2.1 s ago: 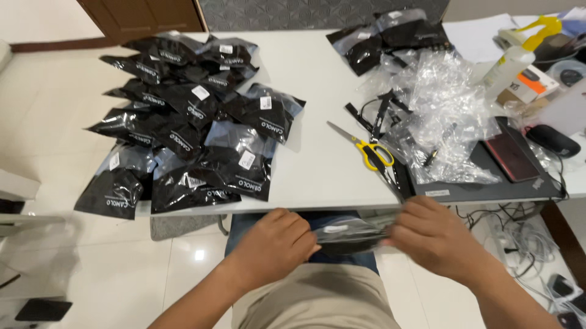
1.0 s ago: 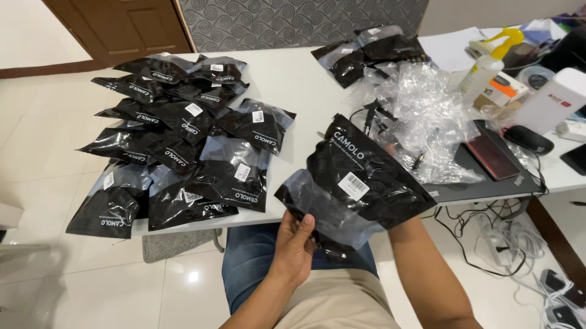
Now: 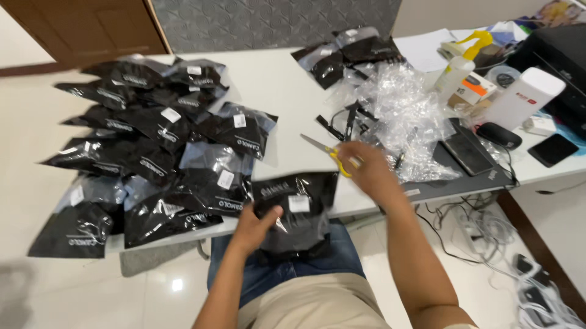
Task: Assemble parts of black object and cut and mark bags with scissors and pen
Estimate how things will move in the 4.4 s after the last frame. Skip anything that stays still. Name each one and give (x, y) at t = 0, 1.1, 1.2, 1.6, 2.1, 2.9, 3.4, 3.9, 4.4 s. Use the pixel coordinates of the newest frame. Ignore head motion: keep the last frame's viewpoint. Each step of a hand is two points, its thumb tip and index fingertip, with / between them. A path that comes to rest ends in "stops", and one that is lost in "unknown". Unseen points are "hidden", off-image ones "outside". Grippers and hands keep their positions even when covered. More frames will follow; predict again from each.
black CAMOLO plastic bag: (293, 212) (300, 182) (302, 185) (299, 179) (299, 179) (299, 179) (302, 180) stops
black pen with gold trim: (399, 161) (343, 186) (334, 193) (300, 221) (332, 236) (353, 222) (337, 172) (342, 192) (332, 190)
left hand: (278, 208)/(271, 204) (280, 171)/(254, 157) (278, 170)/(265, 157) (282, 216)/(290, 210) (312, 248)/(304, 253) (304, 226)/(284, 207) (309, 181)/(269, 166) (308, 188)/(280, 175) (306, 189)/(283, 176)
right hand: (341, 162)/(338, 150) (375, 184)/(368, 180) (365, 192)/(359, 187) (328, 223)/(326, 217) (314, 240)/(316, 243) (337, 216)/(335, 219) (315, 163)/(313, 158) (320, 180)/(321, 176) (315, 176)/(314, 176)

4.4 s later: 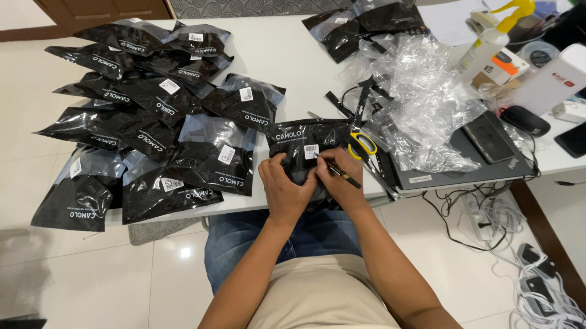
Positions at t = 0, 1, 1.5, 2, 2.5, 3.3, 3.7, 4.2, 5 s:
black CAMOLO plastic bag: (309, 159) (312, 158) (312, 159) (311, 158) (319, 156) (301, 161) (301, 160) (301, 161) (318, 180)
black pen with gold trim: (339, 172) (348, 170) (343, 167) (339, 178) (310, 159) (376, 146) (372, 154) (415, 134) (423, 141)
left hand: (311, 170)/(287, 155) (314, 170)/(286, 156) (313, 169)/(287, 156) (312, 173)/(274, 149) (317, 175)/(277, 145) (308, 165)/(250, 142) (309, 165)/(254, 140) (307, 165)/(254, 140) (292, 176)/(283, 153)
right hand: (321, 156)/(320, 156) (327, 155)/(327, 154) (323, 152)/(322, 151) (318, 168)/(312, 165) (288, 161)/(292, 159) (358, 145)/(354, 145) (356, 152)/(367, 167) (403, 136)/(420, 135) (351, 187)/(342, 161)

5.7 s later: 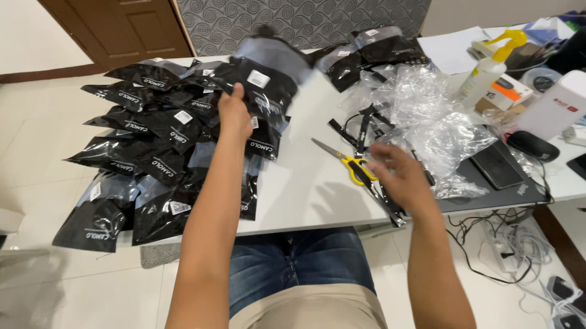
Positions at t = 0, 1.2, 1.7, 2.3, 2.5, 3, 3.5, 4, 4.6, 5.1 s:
black CAMOLO plastic bag: (261, 78) (263, 97) stops
black CAMOLO plastic bag: (385, 44) (378, 35) (372, 36) (334, 85) (353, 132) (309, 194) (318, 187) (307, 187) (290, 182) (292, 185)
yellow-handled scissors: (349, 162) (349, 162) (349, 162) (349, 162) (349, 162) (349, 162) (349, 162) (349, 162) (349, 162) (360, 154)
black plastic strip: hidden hidden hidden hidden hidden (396, 198) (396, 198) (392, 180) (422, 149) (422, 149)
left hand: (239, 83)/(240, 80) (344, 134)/(344, 128) (344, 136)/(344, 129) (314, 113)/(289, 96) (325, 145)/(312, 123) (302, 186)/(308, 170) (313, 201)/(309, 171) (281, 188)/(286, 179) (259, 183)/(259, 178) (256, 166)/(255, 157)
right hand: (369, 167)/(373, 148) (367, 71)/(376, 58) (389, 17)/(392, 21) (342, 64)/(348, 76) (361, 100)/(354, 109) (322, 186)/(308, 178) (319, 183)/(320, 170) (380, 192)/(386, 189) (365, 170)/(371, 160) (363, 163)/(366, 146)

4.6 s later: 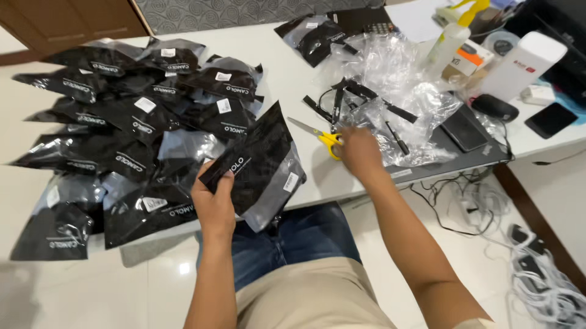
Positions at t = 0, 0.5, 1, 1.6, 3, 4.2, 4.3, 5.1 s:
black CAMOLO plastic bag: (259, 167) (262, 168) (280, 170) (297, 183) (245, 157) (246, 162) (245, 162) (248, 169)
yellow-handled scissors: (322, 137) (331, 131) (379, 106) (340, 162) (331, 223) (323, 222) (323, 223) (321, 218)
left hand: (228, 171)/(228, 165) (221, 153)/(220, 143) (248, 139)/(249, 140) (305, 146)/(297, 130) (220, 170)/(200, 152) (218, 177)/(203, 161) (218, 177)/(202, 162) (225, 182)/(210, 166)
right hand: (337, 146)/(342, 136) (334, 139)/(336, 122) (366, 118)/(369, 103) (323, 169)/(333, 149) (332, 254)/(328, 206) (325, 248)/(321, 209) (324, 250)/(321, 209) (322, 243)/(321, 207)

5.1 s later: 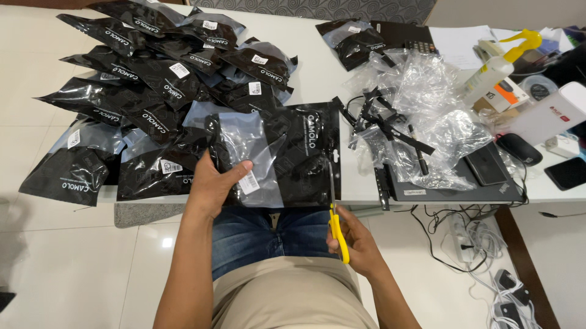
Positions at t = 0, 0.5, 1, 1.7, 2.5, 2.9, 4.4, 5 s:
black CAMOLO plastic bag: (275, 155) (289, 165) (299, 176) (289, 160) (250, 147) (281, 160) (318, 181) (321, 174)
yellow-handled scissors: (335, 219) (343, 218) (352, 218) (345, 169) (340, 153) (353, 146) (360, 147) (360, 147)
left hand: (251, 162)/(238, 143) (264, 170)/(252, 147) (275, 180)/(266, 159) (274, 163)/(261, 145) (231, 157)/(214, 143) (260, 166)/(249, 148) (314, 187)/(325, 170) (324, 196)/(324, 178)
right hand: (329, 245)/(335, 209) (333, 239)/(340, 202) (338, 234)/(346, 201) (338, 188)/(348, 161) (345, 168)/(348, 152) (356, 155)/(360, 148) (338, 179)/(330, 195) (333, 183)/(326, 200)

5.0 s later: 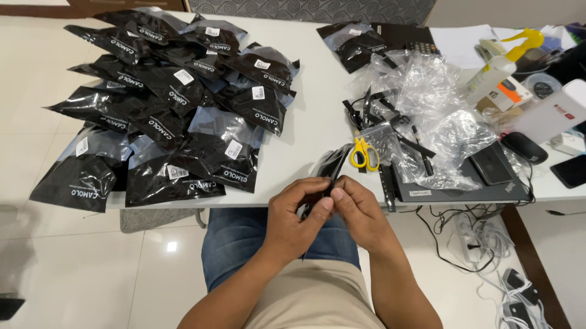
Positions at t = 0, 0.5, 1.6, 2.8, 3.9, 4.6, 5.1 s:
black CAMOLO plastic bag: (327, 178) (329, 176) (330, 188) (312, 197) (299, 189) (307, 192) (339, 190)
left hand: (330, 200)/(330, 182) (321, 192)/(329, 183) (322, 206)/(321, 208) (318, 191)/(307, 202) (302, 193)/(297, 195) (347, 217)/(344, 212) (384, 258)/(387, 261)
right hand: (339, 187)/(332, 204) (332, 191)/(328, 207) (330, 204)/(329, 209) (322, 203)/(321, 214) (338, 189)/(336, 192) (353, 214)/(351, 210) (364, 194)/(368, 193)

